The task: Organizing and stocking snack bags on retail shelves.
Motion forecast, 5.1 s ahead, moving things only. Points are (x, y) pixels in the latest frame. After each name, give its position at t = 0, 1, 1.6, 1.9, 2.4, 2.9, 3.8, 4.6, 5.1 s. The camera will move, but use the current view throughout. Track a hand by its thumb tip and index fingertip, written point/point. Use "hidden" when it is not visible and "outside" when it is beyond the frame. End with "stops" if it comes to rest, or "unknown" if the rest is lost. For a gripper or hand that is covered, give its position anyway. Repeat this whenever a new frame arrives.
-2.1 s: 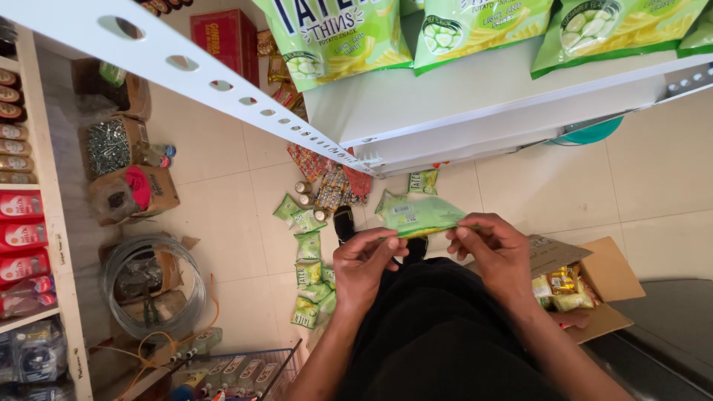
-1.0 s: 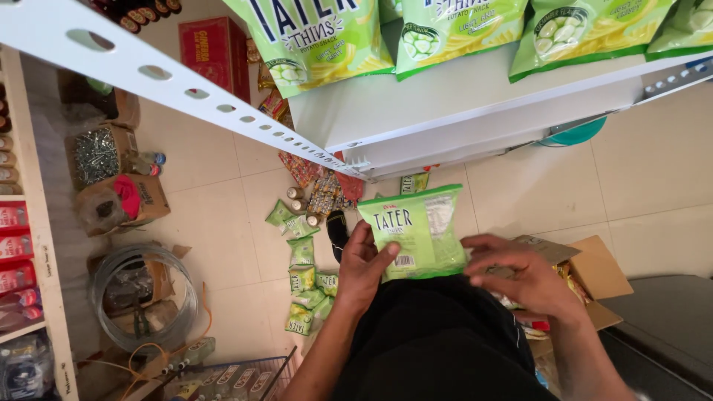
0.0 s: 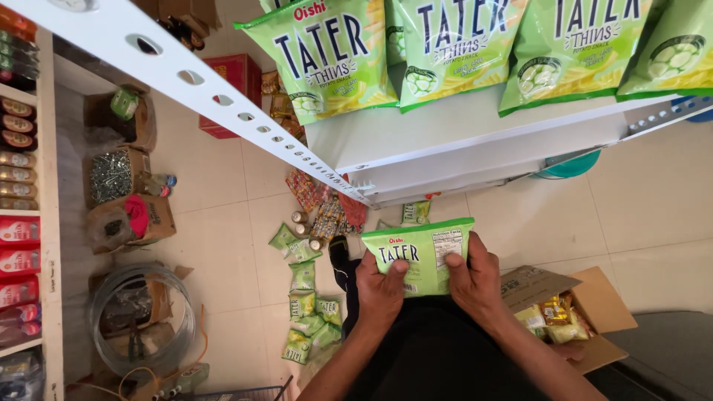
green Oishi Tater Thins bag: (420, 257) (411, 238) (426, 226) (431, 224) (447, 203) (435, 164) (393, 94) (385, 95) (380, 95)
left hand: (412, 259)/(403, 256) (383, 237)/(391, 216) (390, 199)/(402, 200) (398, 194)/(403, 197) (438, 239)/(425, 209) (433, 207)/(413, 180) (343, 189)/(325, 166) (316, 163)/(322, 129) (311, 154)/(316, 121)
right hand: (449, 256)/(445, 242) (457, 265)/(465, 233) (461, 206)/(450, 199) (460, 197)/(456, 201) (473, 171)/(474, 176) (477, 194)/(489, 145) (437, 131)/(443, 90) (423, 126)/(436, 85) (415, 128)/(435, 85)

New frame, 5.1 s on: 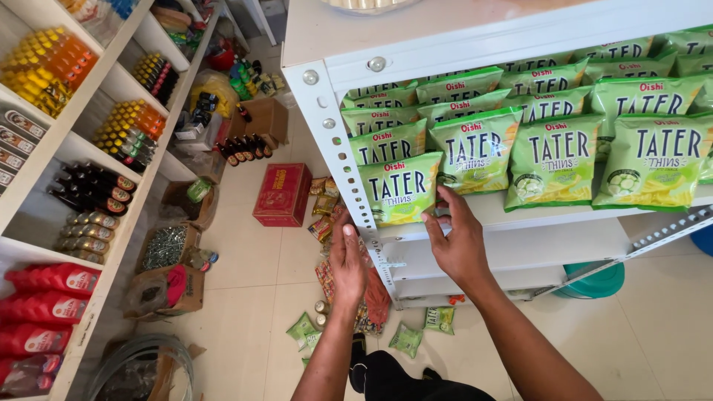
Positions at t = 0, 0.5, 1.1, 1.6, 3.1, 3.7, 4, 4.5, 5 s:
left hand: (345, 227)/(350, 206) (343, 228)/(347, 207) (341, 221)/(350, 204) (338, 216)/(363, 231) (338, 214)/(365, 246) (337, 217)/(357, 211) (340, 217)/(364, 232) (337, 216)/(362, 217) (338, 217)/(360, 217)
right hand: (425, 215)/(440, 187) (423, 223)/(444, 191) (434, 220)/(438, 203) (431, 231)/(437, 203) (427, 227)/(437, 201) (425, 231)/(439, 199) (423, 226)/(436, 198) stops

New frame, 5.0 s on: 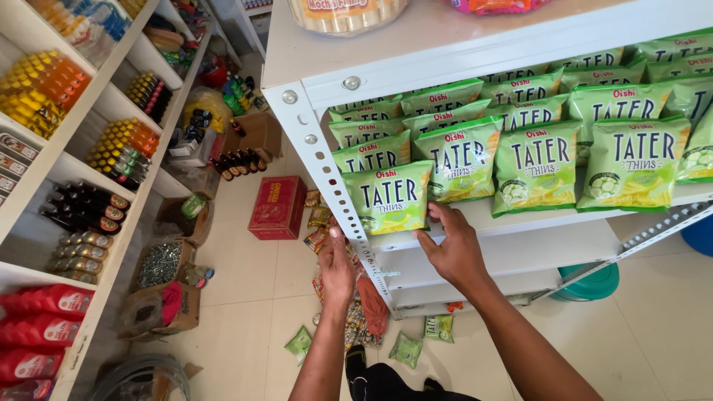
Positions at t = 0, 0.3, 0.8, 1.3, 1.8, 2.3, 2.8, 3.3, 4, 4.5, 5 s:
left hand: (336, 232)/(358, 231) (337, 232)/(357, 230) (334, 232)/(346, 214) (339, 231)/(351, 218) (333, 236)/(345, 221) (319, 273)/(320, 255) outside/(379, 391) outside/(356, 398) outside outside (368, 391)/(364, 389)
right hand: (417, 234)/(431, 205) (412, 231)/(425, 203) (413, 238)/(424, 205) (415, 234)/(427, 204) (416, 239)/(429, 204) (449, 263)/(458, 241) outside outside outside outside outside

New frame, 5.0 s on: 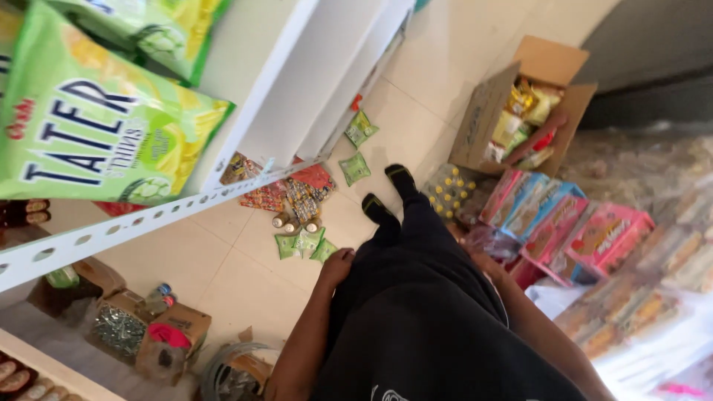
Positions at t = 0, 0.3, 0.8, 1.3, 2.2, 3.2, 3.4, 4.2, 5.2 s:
yellow Oishi Cracklings bag: hidden hidden hidden hidden hidden (503, 139) (516, 126) (452, 73) (424, 79)
left hand: (357, 252)/(355, 250) (359, 239)/(357, 238) (364, 235)/(361, 235) (370, 217)/(364, 219) (378, 212)/(374, 198) (374, 210)/(373, 198) (396, 176)/(388, 175) (449, 59)/(436, 38) (402, 70)/(398, 57)
right hand: (454, 242)/(457, 244) (453, 260)/(455, 240) (454, 257)/(453, 242) (450, 213)/(450, 217) (475, 161)/(473, 164) (501, 152)/(508, 148) (517, 144)/(522, 134) (510, 85)/(514, 68) (451, 66)/(455, 52)

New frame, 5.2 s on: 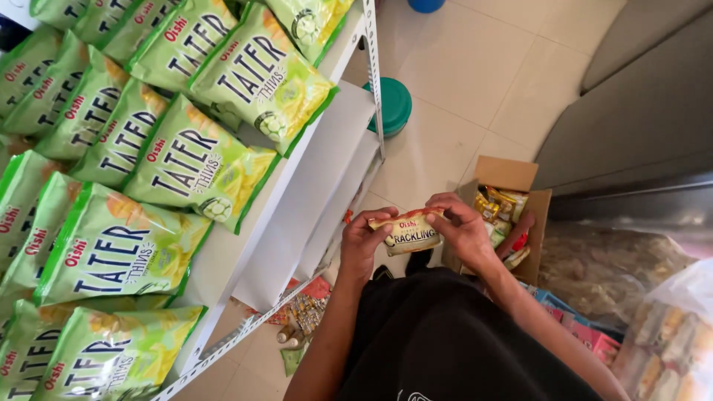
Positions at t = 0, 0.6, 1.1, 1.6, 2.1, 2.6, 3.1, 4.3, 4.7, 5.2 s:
yellow Oishi Cracklings bag: (409, 231) (411, 257) (401, 265) (411, 249) (399, 230) (399, 220) (399, 190) (419, 162) (421, 163) (418, 155)
left hand: (392, 226)/(388, 217) (395, 247)/(395, 245) (380, 248)/(385, 242) (411, 284)/(399, 256) (394, 265)/(386, 243) (399, 257)/(389, 235) (401, 227)/(379, 204) (396, 199)/(396, 195) (403, 199)/(397, 191) (405, 195)/(399, 186)
right hand: (427, 220)/(428, 211) (437, 232)/(437, 222) (415, 250)/(414, 256) (428, 234)/(425, 238) (441, 246)/(432, 239) (425, 252)/(426, 256) (425, 222)/(429, 228) (438, 200)/(443, 195) (437, 198)/(439, 195) (444, 190)/(441, 185)

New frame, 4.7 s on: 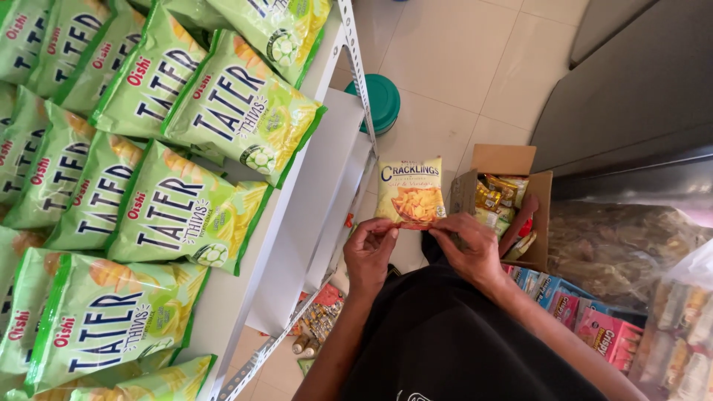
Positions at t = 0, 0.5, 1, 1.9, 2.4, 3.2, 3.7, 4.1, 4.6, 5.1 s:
yellow Oishi Cracklings bag: (411, 192) (407, 186) (411, 200) (420, 228) (417, 229) (413, 241) (410, 236) (412, 226) stops
left hand: (396, 230)/(389, 221) (398, 231)/(391, 222) (401, 236)/(394, 225) (400, 237)/(397, 232) (413, 241)/(414, 237) (401, 239)/(402, 234) (409, 243)/(407, 236) (407, 239)/(406, 237) (408, 238)/(404, 233) (408, 240)/(409, 237)
right hand: (432, 229)/(434, 227) (438, 221)/(435, 218) (445, 227)/(441, 221) (450, 229)/(449, 223) (423, 241)/(424, 233) (424, 236)/(425, 232) (419, 239)/(420, 236) (426, 239)/(425, 228) (427, 236)/(428, 235) (426, 240)/(426, 235)

